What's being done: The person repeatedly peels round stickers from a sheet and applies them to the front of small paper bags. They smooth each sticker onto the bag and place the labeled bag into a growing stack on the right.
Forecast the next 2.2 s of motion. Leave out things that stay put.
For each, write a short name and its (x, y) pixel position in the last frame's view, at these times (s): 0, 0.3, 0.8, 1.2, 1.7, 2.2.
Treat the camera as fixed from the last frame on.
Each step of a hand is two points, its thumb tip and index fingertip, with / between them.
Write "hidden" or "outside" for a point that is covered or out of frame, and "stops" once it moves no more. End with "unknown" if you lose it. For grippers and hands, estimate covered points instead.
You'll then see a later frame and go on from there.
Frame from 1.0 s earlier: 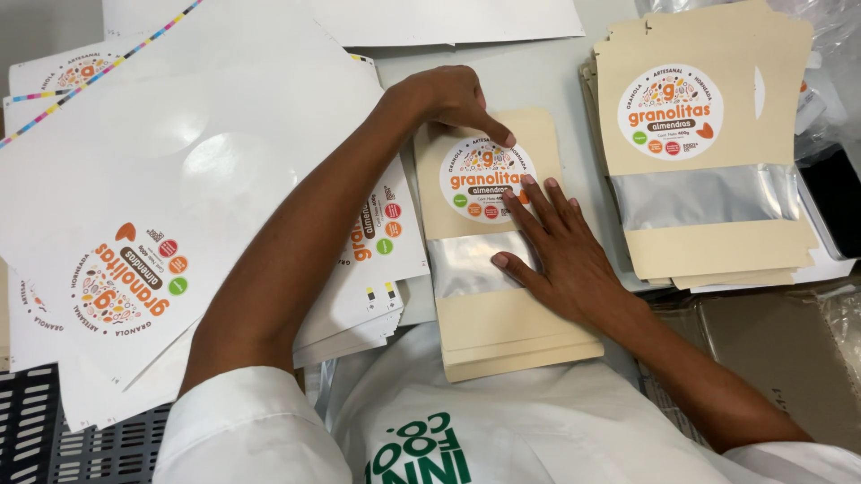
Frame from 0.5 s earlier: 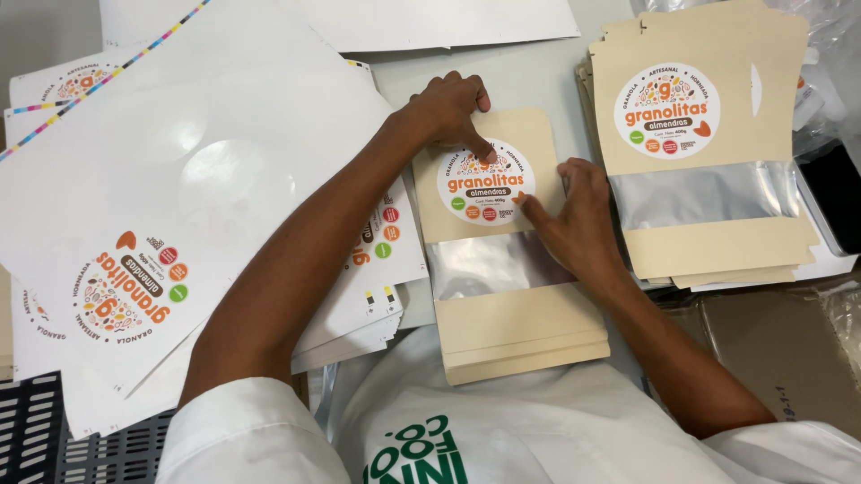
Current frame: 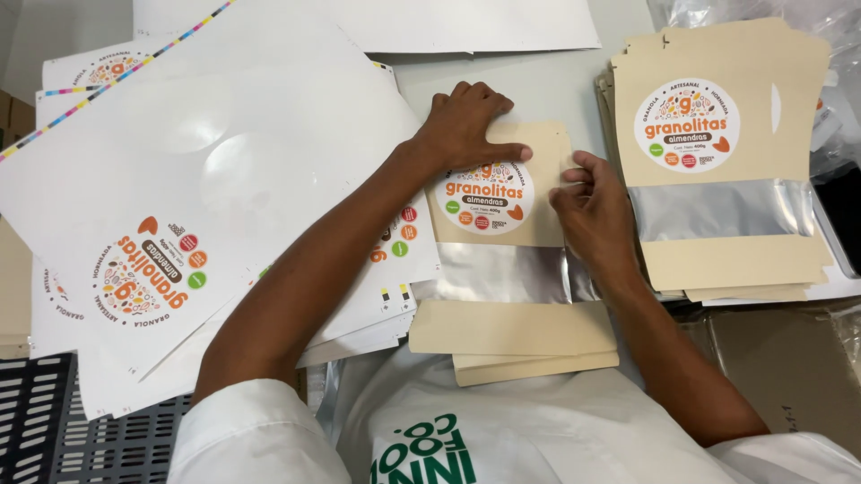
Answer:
kraft paper bag with round granolitas sticker: (503, 237) (507, 235) (628, 197) (708, 171) stops
white sticker sheet with one round label: (209, 175) (209, 175) (209, 175) (195, 175) (367, 101) (387, 95)
left hand: (528, 158)/(511, 107) (527, 170)/(517, 118) (480, 132)/(461, 63) (390, 114)/(387, 92) (435, 135)/(404, 103) (379, 183)/(370, 170)
right hand: (557, 192)/(571, 160) (552, 190)/(572, 162) (704, 156)/(730, 103) (633, 151)/(632, 129) (424, 172)/(418, 202) (398, 157)/(390, 151)

